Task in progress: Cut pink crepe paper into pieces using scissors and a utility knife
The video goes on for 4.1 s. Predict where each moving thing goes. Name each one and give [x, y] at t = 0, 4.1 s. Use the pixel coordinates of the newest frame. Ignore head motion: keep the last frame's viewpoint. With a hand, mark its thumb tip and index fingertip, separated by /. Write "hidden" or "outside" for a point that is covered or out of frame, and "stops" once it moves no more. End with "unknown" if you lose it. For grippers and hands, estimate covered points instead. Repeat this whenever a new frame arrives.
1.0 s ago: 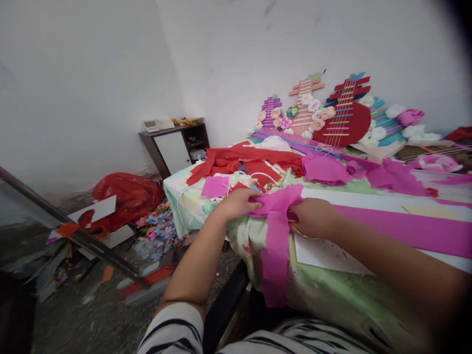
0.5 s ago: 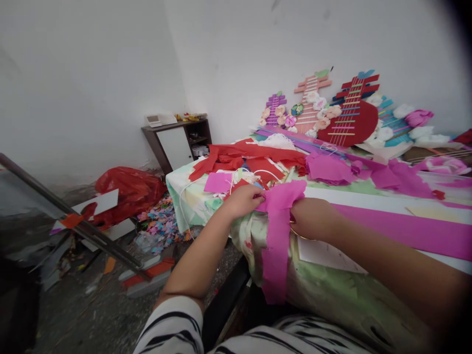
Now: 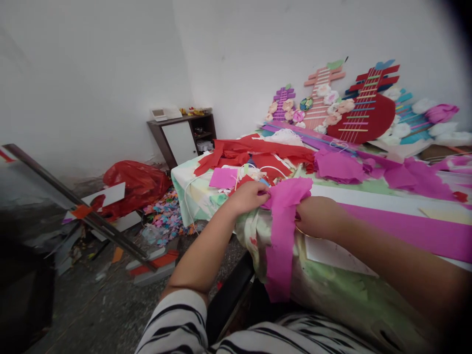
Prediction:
narrow pink crepe paper strip: [283, 228] [276, 217]
gold-handled scissors: [299, 227] [287, 219]
left hand: [267, 196]/[269, 201] [272, 191]/[275, 191]
right hand: [295, 220]/[297, 222] [282, 212]/[285, 212]

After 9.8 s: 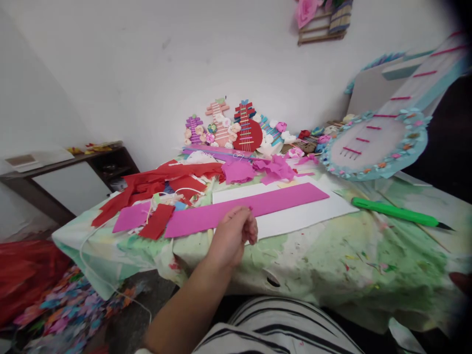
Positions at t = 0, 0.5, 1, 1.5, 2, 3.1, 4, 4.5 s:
large pink crepe paper sheet: [249, 206] [249, 206] [256, 203] [254, 204] [260, 209] [260, 203] [265, 210] [260, 205]
gold-handled scissors: hidden hidden [376, 242] [293, 196] [310, 209] [287, 190] [286, 183] [269, 171]
left hand: [252, 207]/[248, 222] [272, 158]/[275, 152] [253, 223]/[245, 205] [240, 217]/[241, 218] [243, 219]/[246, 217] [241, 202]/[240, 208] [263, 238]/[254, 236] [261, 247]/[254, 240]

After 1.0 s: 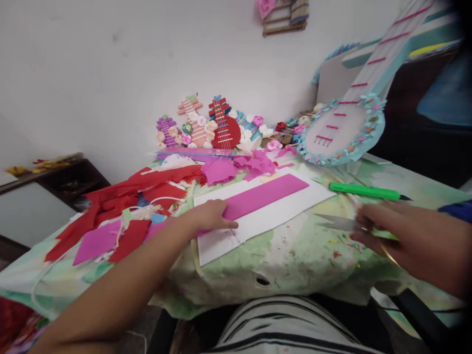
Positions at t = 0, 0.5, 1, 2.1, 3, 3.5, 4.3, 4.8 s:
large pink crepe paper sheet: [240, 205] [238, 205] [244, 210] [242, 205] [249, 212] [243, 207] [233, 212] [233, 215]
gold-handled scissors: [355, 227] [276, 191] [294, 202] [269, 186] [267, 180] [250, 168] [238, 191] [237, 198]
left hand: [239, 225]/[230, 208] [225, 222]/[227, 221] [229, 223]/[232, 220] [224, 206]/[224, 212] [250, 240]/[242, 240] [250, 250]/[243, 243] [245, 253]/[241, 233] [245, 258]/[242, 236]
right hand: [354, 236]/[366, 232] [284, 199]/[281, 193] [303, 206]/[301, 205] [274, 196]/[270, 194] [269, 193]/[269, 188] [254, 176]/[253, 173] [240, 200]/[241, 194] [243, 198]/[241, 199]

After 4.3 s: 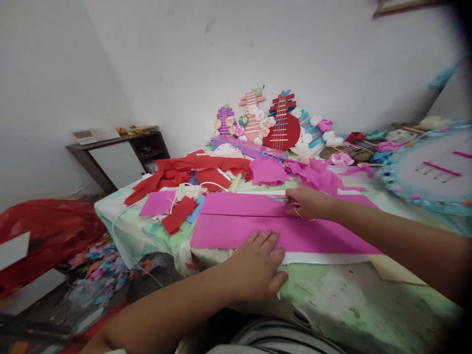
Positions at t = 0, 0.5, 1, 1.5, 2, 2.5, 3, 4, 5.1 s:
large pink crepe paper sheet: [284, 225] [284, 231] [292, 225] [289, 236] [291, 232] [298, 226] [291, 225] [287, 227] [318, 229]
gold-handled scissors: [288, 202] [285, 209] [288, 169] [290, 190] [290, 183] [302, 178] [280, 188] [272, 201] outside
left hand: [287, 278]/[284, 251] [288, 286]/[286, 255] [289, 303]/[297, 274] [294, 303]/[298, 283] [288, 302]/[281, 262] [311, 308]/[305, 266] [333, 320]/[330, 272] [285, 289]/[272, 248] [295, 306]/[288, 268]
right hand: [289, 211]/[291, 206] [293, 211]/[290, 211] [299, 176]/[294, 175] [293, 201]/[293, 196] [291, 193]/[292, 189] [306, 182]/[303, 184] [276, 196]/[279, 192] [269, 214]/[270, 203] [456, 279]/outside

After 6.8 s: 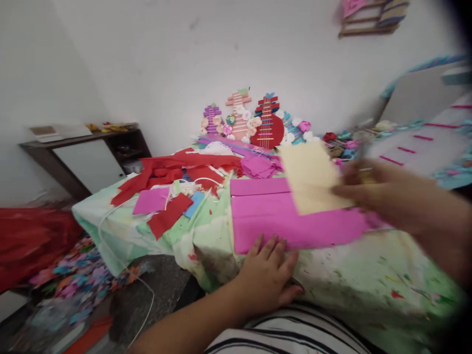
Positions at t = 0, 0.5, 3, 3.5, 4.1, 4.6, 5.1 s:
gold-handled scissors: [363, 169] [271, 212] hidden hidden hidden hidden hidden
pale yellow paper template: [313, 177] [253, 218] [252, 217] [249, 222] [242, 213] [242, 212] [250, 224]
green utility knife: hidden hidden [437, 206] [254, 210] [255, 233] [247, 227] [245, 202]
left hand: [302, 292]/[298, 253] [300, 290]/[299, 257] [248, 225]/[244, 231] [227, 241]/[227, 234] [236, 255]/[234, 246] [237, 258]/[242, 248] [235, 258]/[240, 249]
right hand: [317, 186]/[316, 182] [263, 224]/[266, 218] unknown

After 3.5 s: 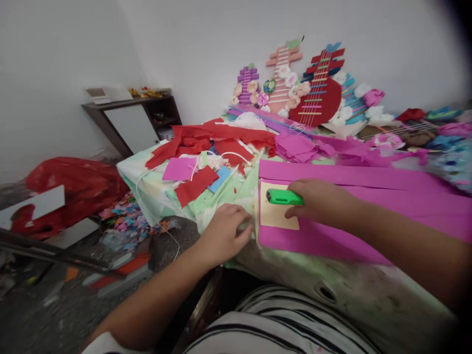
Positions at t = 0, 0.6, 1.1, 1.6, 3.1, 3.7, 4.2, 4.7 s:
pale yellow paper template: [279, 210] [273, 198] [273, 197] [279, 212] [282, 223] [285, 217] stops
green utility knife: [286, 198] [282, 223] [275, 215] [276, 186] [277, 197] [346, 142] [296, 155] [302, 151]
left hand: [252, 226]/[252, 218] [261, 243]/[259, 233] [261, 247]/[267, 237] [259, 246]/[266, 238] [255, 248]/[262, 244] [281, 266]/[276, 234] [286, 221]/[276, 221] [286, 224]/[278, 216]
right hand: [292, 215]/[300, 204] [285, 223]/[283, 220] [279, 223]/[282, 218] [277, 200]/[280, 192] [276, 216]/[279, 200] [332, 126]/[329, 139] [287, 146]/[286, 153] [282, 152]/[276, 161]

